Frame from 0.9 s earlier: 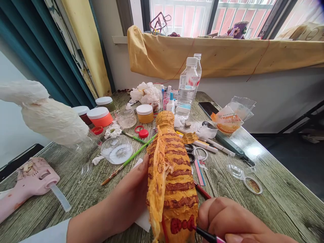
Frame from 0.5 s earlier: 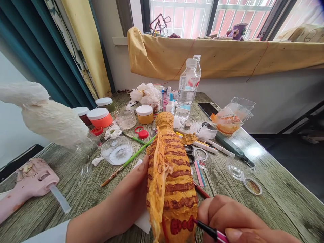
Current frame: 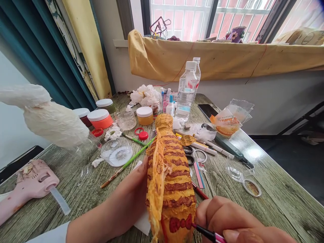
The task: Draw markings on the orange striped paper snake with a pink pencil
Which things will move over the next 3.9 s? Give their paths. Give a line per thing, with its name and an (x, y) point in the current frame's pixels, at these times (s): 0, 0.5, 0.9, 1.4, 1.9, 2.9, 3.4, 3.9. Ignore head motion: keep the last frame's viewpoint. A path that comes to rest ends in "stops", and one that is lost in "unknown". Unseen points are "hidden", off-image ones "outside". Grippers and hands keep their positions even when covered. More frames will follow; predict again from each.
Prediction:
orange striped paper snake: hidden (167, 170) (159, 159) (153, 153) (152, 152) (157, 200) outside (152, 232)
pink pencil with black tip: hidden (245, 232) outside (284, 242) (212, 225) hidden (251, 221) (238, 198)

